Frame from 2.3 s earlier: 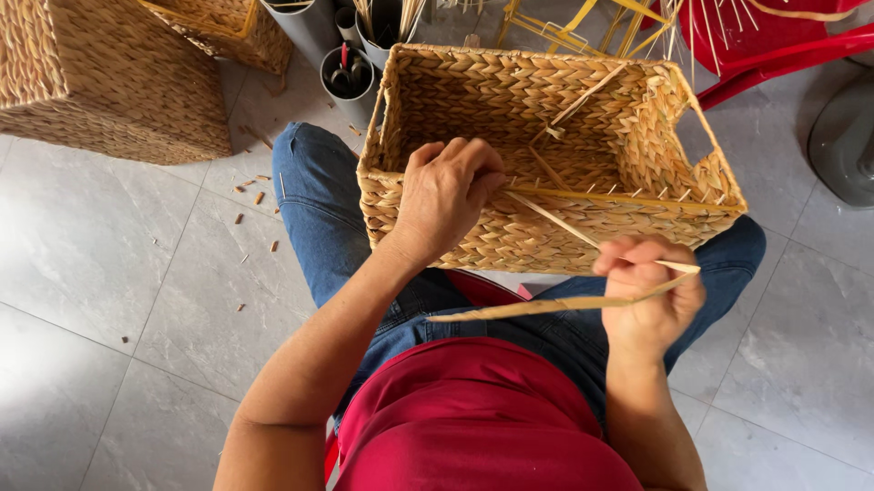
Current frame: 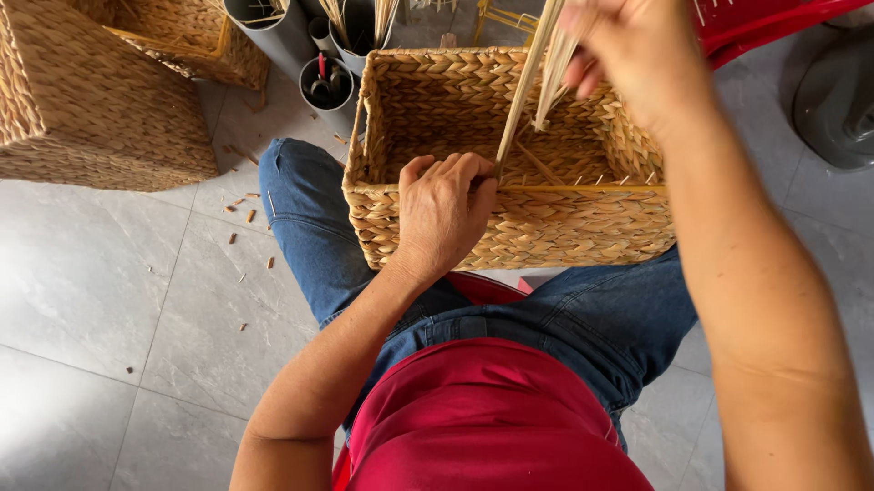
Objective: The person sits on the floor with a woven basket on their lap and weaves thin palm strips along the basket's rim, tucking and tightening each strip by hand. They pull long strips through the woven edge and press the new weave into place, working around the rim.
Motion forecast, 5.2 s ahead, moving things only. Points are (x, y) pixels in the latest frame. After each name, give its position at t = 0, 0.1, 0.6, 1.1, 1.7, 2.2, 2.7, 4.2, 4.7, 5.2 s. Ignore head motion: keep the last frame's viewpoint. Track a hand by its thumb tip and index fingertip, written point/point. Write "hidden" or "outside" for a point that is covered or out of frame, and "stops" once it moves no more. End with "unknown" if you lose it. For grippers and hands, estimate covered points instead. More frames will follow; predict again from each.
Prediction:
long flat palm strip: (544, 34) (547, 42) (518, 71) (491, 140) (515, 312) (489, 256) (564, 310) (604, 45) (543, 74) (514, 89)
left hand: (492, 182)/(489, 177) (494, 192)/(489, 177) (495, 201)/(479, 184) (479, 179)/(473, 179) (488, 173)/(481, 179) (487, 166)/(474, 179) (488, 174)/(481, 169) (505, 185)/(499, 182) (503, 198)/(493, 178) (502, 192)/(489, 179)
right hand: (548, 12)/(536, 29) (533, 46)/(524, 58) (501, 117)/(496, 128) (523, 204)/(523, 185) (588, 294)/(592, 270) (510, 220)/(484, 212) (589, 266)/(600, 257) unknown

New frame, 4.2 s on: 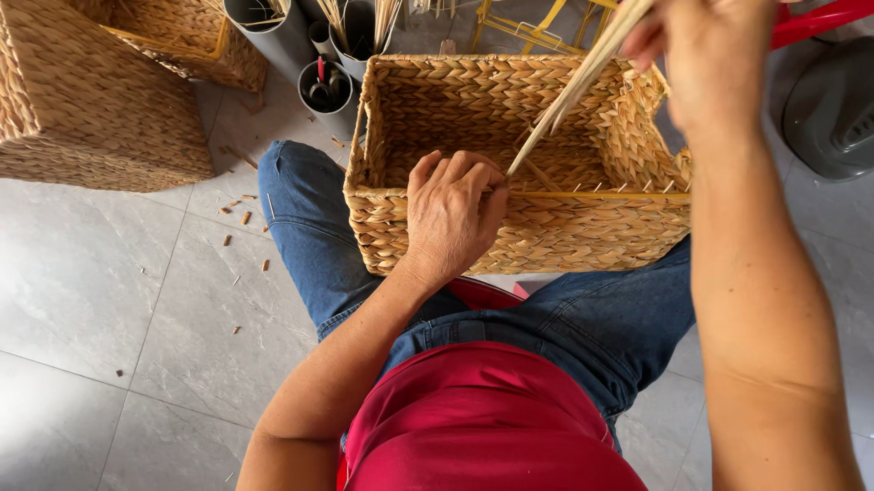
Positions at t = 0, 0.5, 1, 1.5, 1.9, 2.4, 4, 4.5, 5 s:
long flat palm strip: (601, 55) (541, 82) (512, 96) (503, 122) (574, 304) (507, 250) (563, 53) (572, 75) (537, 100)
left hand: (502, 191)/(497, 188) (500, 204)/(490, 184) (499, 198)/(487, 184) (509, 183)/(501, 181) (518, 173)/(511, 175) (501, 175)/(493, 184) (501, 195)/(507, 188) (507, 195)/(498, 188) (498, 197)/(490, 187)

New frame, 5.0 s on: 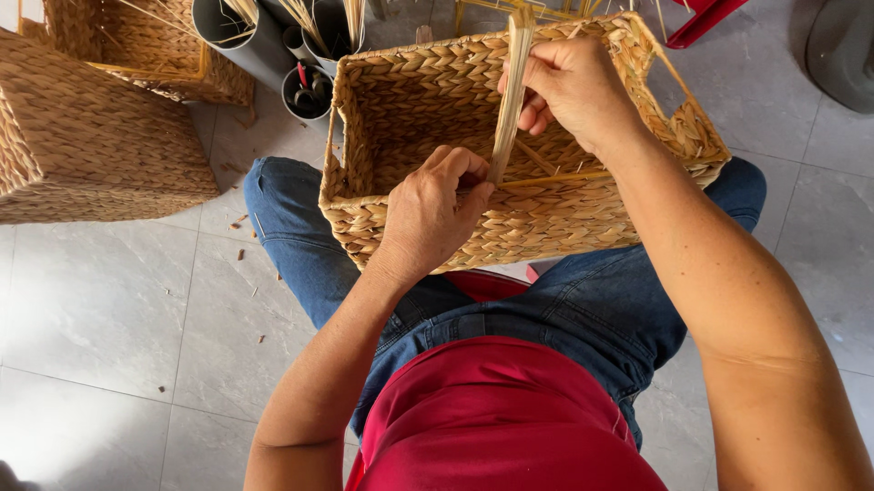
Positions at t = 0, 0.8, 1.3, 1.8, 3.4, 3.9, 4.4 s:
long flat palm strip: (515, 82) (484, 112) (530, 241) (571, 351) (486, 59) (509, 60) (489, 105)
left hand: (488, 188)/(479, 178) (487, 178)/(481, 179) (485, 177)/(474, 179) (484, 175)/(474, 174) (505, 184)/(494, 178) (506, 186)/(484, 179) (485, 196)/(467, 172)
right hand: (501, 42)/(487, 65) (518, 153)/(520, 127) (592, 277)/(590, 256) (507, 240)/(498, 225) outside (500, 37)/(499, 63) (484, 85)/(482, 106)

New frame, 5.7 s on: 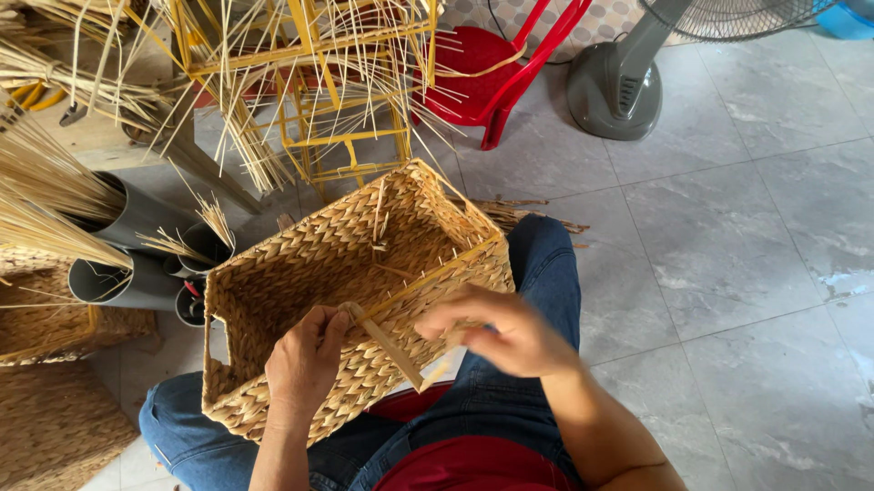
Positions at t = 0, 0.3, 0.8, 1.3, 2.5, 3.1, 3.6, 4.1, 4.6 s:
rectangular woven basket with yellow wire rim: (355, 300) (353, 298) (355, 300) (356, 296) (379, 278) stops
long flat palm strip: (403, 361) (406, 385) (436, 371) (436, 410) (375, 207) (359, 253) (371, 250) (511, 418) (441, 304)
left hand: (341, 315)/(337, 317) (338, 314)/(335, 316) (346, 312)/(337, 313) (353, 321)/(360, 313) (396, 313)/(380, 308) (398, 325)/(370, 306) (389, 301)/(383, 307) (395, 299)/(386, 310) (394, 300)/(381, 296)
right hand: (459, 345)/(432, 332) (381, 348)/(351, 344) (407, 339)/(401, 333) (400, 390)/(396, 381) unknown

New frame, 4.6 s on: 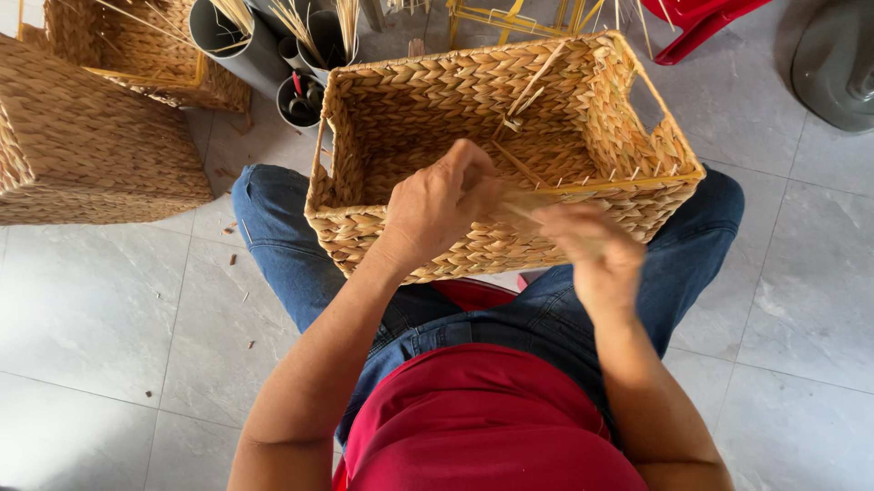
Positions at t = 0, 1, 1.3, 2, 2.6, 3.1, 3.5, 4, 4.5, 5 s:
long flat palm strip: (539, 215) (558, 73) (572, 71) (521, 119) (520, 135) (546, 315) (565, 313) (570, 95) (565, 69) (529, 132)
left hand: (495, 189)/(483, 177) (506, 201)/(499, 180) (516, 196)/(504, 186) (508, 212)/(491, 177) (504, 185)/(500, 181) (507, 181)/(493, 187) (508, 200)/(503, 187) (525, 196)/(514, 184) (521, 202)/(505, 191) (518, 206)/(500, 186)

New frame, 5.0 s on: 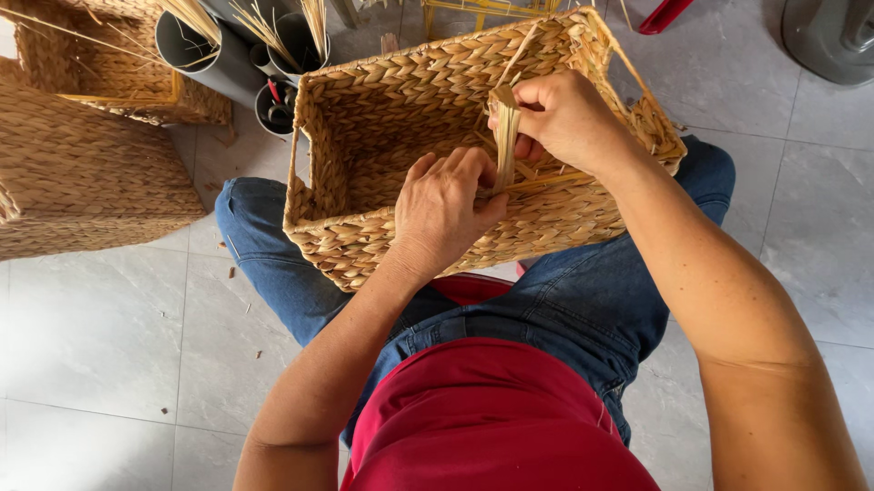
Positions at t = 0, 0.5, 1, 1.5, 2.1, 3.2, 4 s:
rectangular woven basket with yellow wire rim: (475, 150) (474, 149) (474, 149) (473, 147) (474, 148) (476, 155) (462, 161)
long flat palm strip: (507, 123) (500, 127) (495, 134) (612, 268) (558, 265) (536, 163) (475, 100)
left hand: (503, 199)/(483, 181) (494, 207)/(483, 175) (501, 185)/(486, 181) (504, 179)/(484, 181) (507, 178)/(489, 182) (536, 187)/(520, 177) (508, 193)/(499, 192)
right hand: (493, 110)/(490, 121) (496, 116)/(485, 123) (523, 145)/(515, 125) (631, 276)/(637, 265) (692, 221)/(652, 201) (620, 182)/(584, 183) (486, 110)/(472, 117)

